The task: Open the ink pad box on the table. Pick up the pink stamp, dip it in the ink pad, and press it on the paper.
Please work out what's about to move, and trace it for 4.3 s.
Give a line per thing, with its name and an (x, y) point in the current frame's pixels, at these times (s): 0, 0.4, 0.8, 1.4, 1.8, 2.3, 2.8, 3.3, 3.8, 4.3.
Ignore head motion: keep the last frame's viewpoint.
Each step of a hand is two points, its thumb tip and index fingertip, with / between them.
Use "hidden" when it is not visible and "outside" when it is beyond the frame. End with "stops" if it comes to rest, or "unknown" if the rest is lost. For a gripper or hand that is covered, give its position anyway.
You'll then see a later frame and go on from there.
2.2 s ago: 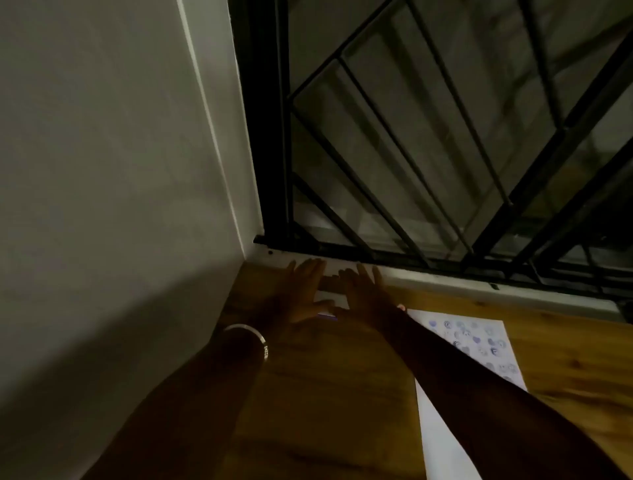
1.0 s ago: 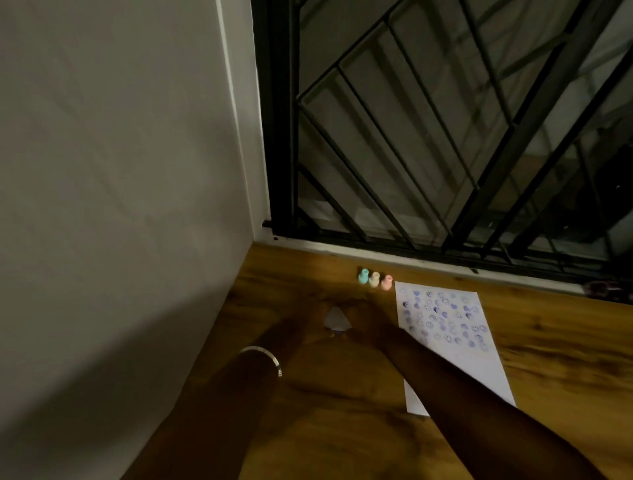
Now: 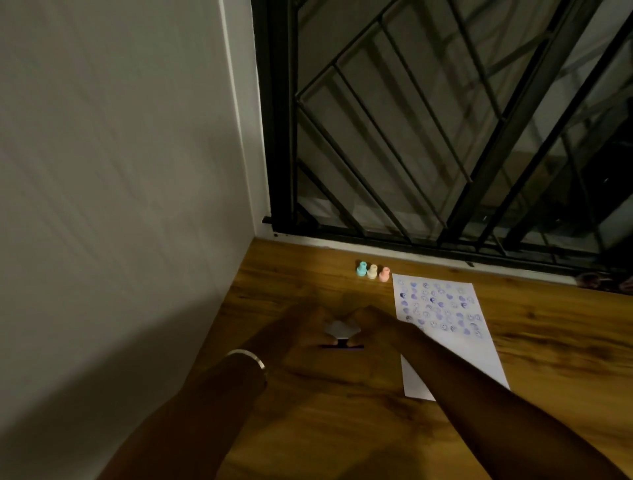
pink stamp: (385, 274) (385, 274) (385, 274) (385, 274) (385, 274) (384, 275) (373, 288) (349, 312) (350, 321) (342, 338)
pink stamp cap: hidden hidden hidden hidden hidden hidden hidden (342, 316) (324, 315) (311, 322)
left hand: (337, 339)/(332, 326) (333, 306)/(326, 312) (326, 306)/(323, 294) (328, 309)/(327, 301) (337, 292)/(338, 284) (362, 285)/(364, 280) (364, 299)/(361, 290) (351, 326)/(347, 315) (327, 312)/(325, 315) (320, 326)/(317, 326)
right hand: (352, 340)/(349, 321) (357, 302)/(357, 297) (357, 299)/(355, 282) (355, 311)/(357, 299) (380, 282)/(381, 278) (384, 273)/(385, 266) (368, 283)/(373, 282) (345, 313)/(344, 316) (349, 325)/(347, 319) (341, 337)/(338, 324)

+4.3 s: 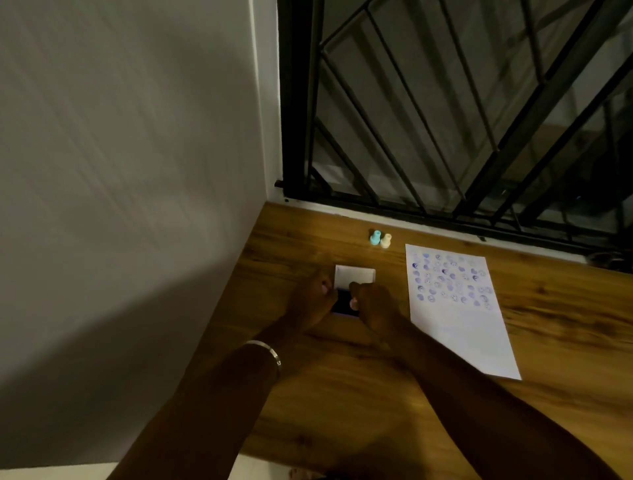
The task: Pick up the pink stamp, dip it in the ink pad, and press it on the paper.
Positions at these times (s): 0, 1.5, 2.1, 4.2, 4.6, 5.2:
pink stamp: (353, 304) (440, 303) (444, 296) (392, 286) (392, 274) (402, 249)
pink stamp cap: (325, 287) hidden hidden (386, 287) hidden hidden
left hand: (334, 291)/(331, 291) (429, 302)/(419, 281) (435, 330)/(427, 286) (386, 284)/(384, 283) unknown
right hand: (354, 303)/(351, 290) (438, 302)/(439, 291) (442, 297)/(443, 285) (402, 291)/(396, 284) (396, 274)/(392, 272) (402, 246)/(401, 246)

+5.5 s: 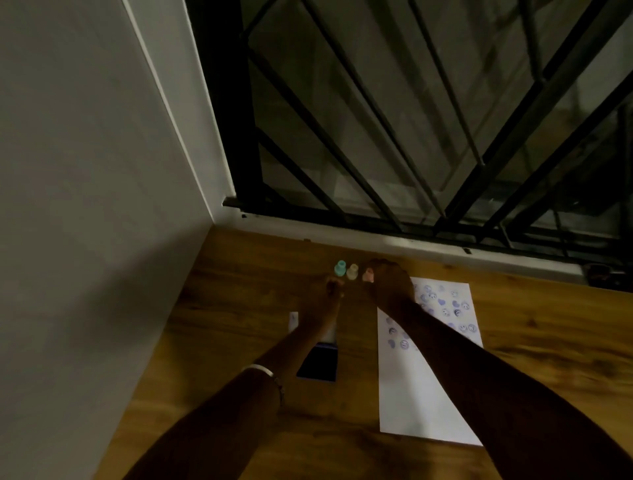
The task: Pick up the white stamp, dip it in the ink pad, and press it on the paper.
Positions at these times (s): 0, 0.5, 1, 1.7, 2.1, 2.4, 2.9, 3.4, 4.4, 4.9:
white stamp: (353, 271) (353, 271) (349, 279) (324, 347) (319, 372) (316, 366) (316, 365) (377, 354) (431, 355) (430, 354)
white stamp cap: hidden hidden hidden (311, 350) (266, 343) (276, 350) (303, 346) (331, 343) hidden hidden
left hand: (340, 282)/(344, 284) (341, 283)/(344, 283) (349, 292)/(346, 290) (319, 354)/(316, 354) (278, 340)/(274, 338) (291, 346)/(290, 359) (286, 345)/(288, 355) (342, 342)/(345, 346) (426, 432)/(422, 364) unknown
right hand: (368, 274)/(369, 269) (354, 280)/(361, 268) (345, 283)/(352, 281) (323, 357)/(320, 351) (307, 363)/(313, 369) (312, 367)/(310, 343) (309, 372)/(309, 345) (380, 357)/(379, 342) (427, 353)/(429, 333) unknown

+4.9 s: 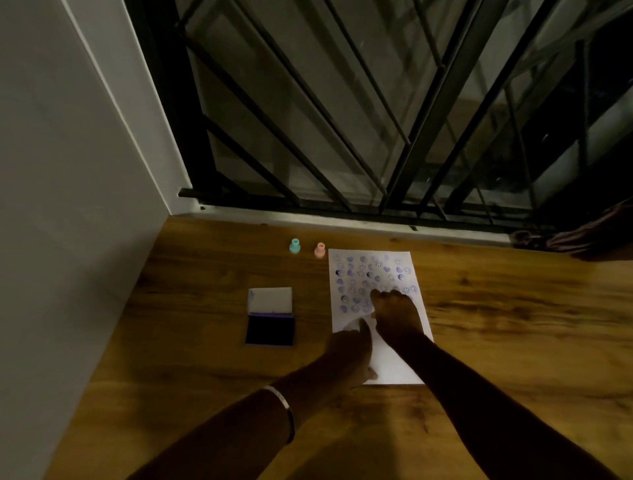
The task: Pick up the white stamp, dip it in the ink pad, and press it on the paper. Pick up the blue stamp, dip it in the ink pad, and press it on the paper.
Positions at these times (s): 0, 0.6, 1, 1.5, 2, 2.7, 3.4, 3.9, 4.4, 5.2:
white stamp: (375, 310) (373, 308) (344, 313) (322, 315) (316, 290) (309, 253) stops
blue stamp: (295, 245) (295, 245) (295, 245) (295, 245) (295, 245) (295, 245) (288, 242) (290, 284) (285, 314) (276, 322)

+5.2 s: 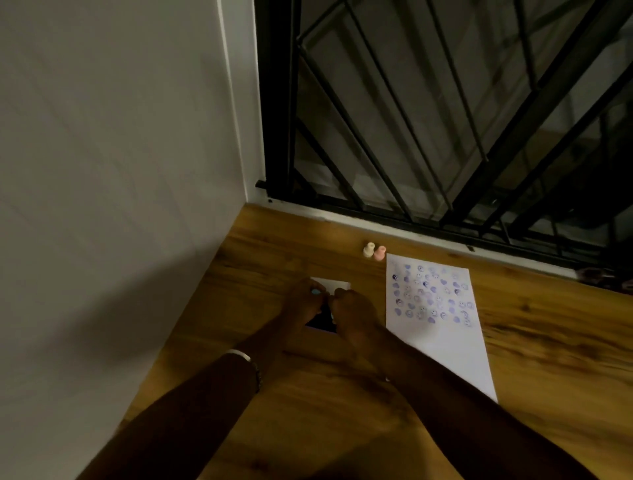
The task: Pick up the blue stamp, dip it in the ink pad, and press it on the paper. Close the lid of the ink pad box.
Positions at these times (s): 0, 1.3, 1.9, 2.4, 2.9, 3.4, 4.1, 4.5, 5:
blue stamp: (333, 312) (444, 320) (441, 320) (421, 316) (371, 307) (358, 304) (360, 288) (359, 253) (357, 245)
left hand: (322, 294)/(325, 296) (432, 359)/(422, 337) (433, 358)/(421, 337) (394, 293)/(402, 313) (372, 276)/(373, 293) (356, 266)/(364, 287) (360, 252)/(358, 269) (318, 258)/(315, 261) (325, 268)/(319, 272)
right hand: (337, 313)/(333, 301) (448, 316)/(446, 309) (443, 319)/(446, 314) (424, 319)/(420, 307) (374, 310)/(370, 295) (359, 301)/(354, 295) (358, 292)/(352, 281) (358, 254)/(355, 244) (362, 246)/(359, 237)

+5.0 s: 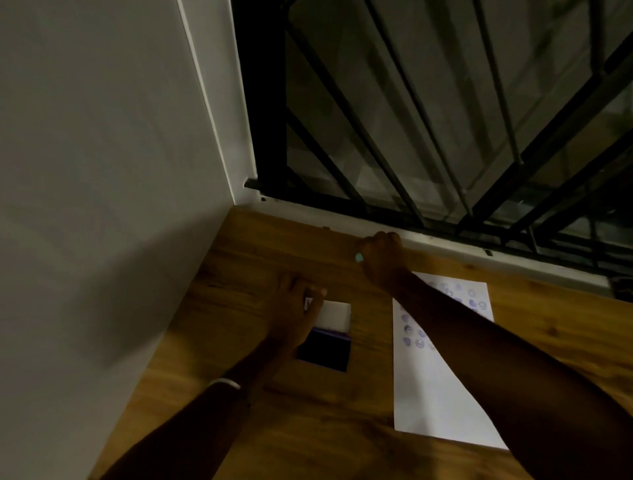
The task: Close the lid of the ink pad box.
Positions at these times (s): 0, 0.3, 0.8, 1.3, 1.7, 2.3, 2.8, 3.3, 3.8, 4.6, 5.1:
ink pad box with hinged lid: (326, 336) (326, 336) (326, 336) (326, 336) (330, 337) (329, 350) (331, 364) (331, 365) (331, 368) (329, 361) (320, 315)
left hand: (321, 290)/(315, 294) (324, 291)/(314, 294) (310, 288)/(311, 290) (308, 303)/(313, 299) (312, 313)/(307, 294) (317, 311)/(317, 316) (319, 360)/(322, 345) (320, 378)/(323, 332) (321, 382)/(326, 338) (319, 370)/(326, 330) (315, 318)/(322, 284)
right hand: (365, 260)/(361, 249) (361, 264)/(356, 256) (364, 281)/(366, 251) (357, 325)/(356, 304) (360, 319)/(366, 303) (355, 329)/(356, 325) (352, 369)/(352, 366) (336, 392)/(346, 350) (336, 381)/(343, 351) (336, 390)/(342, 344) (329, 321)/(330, 293)

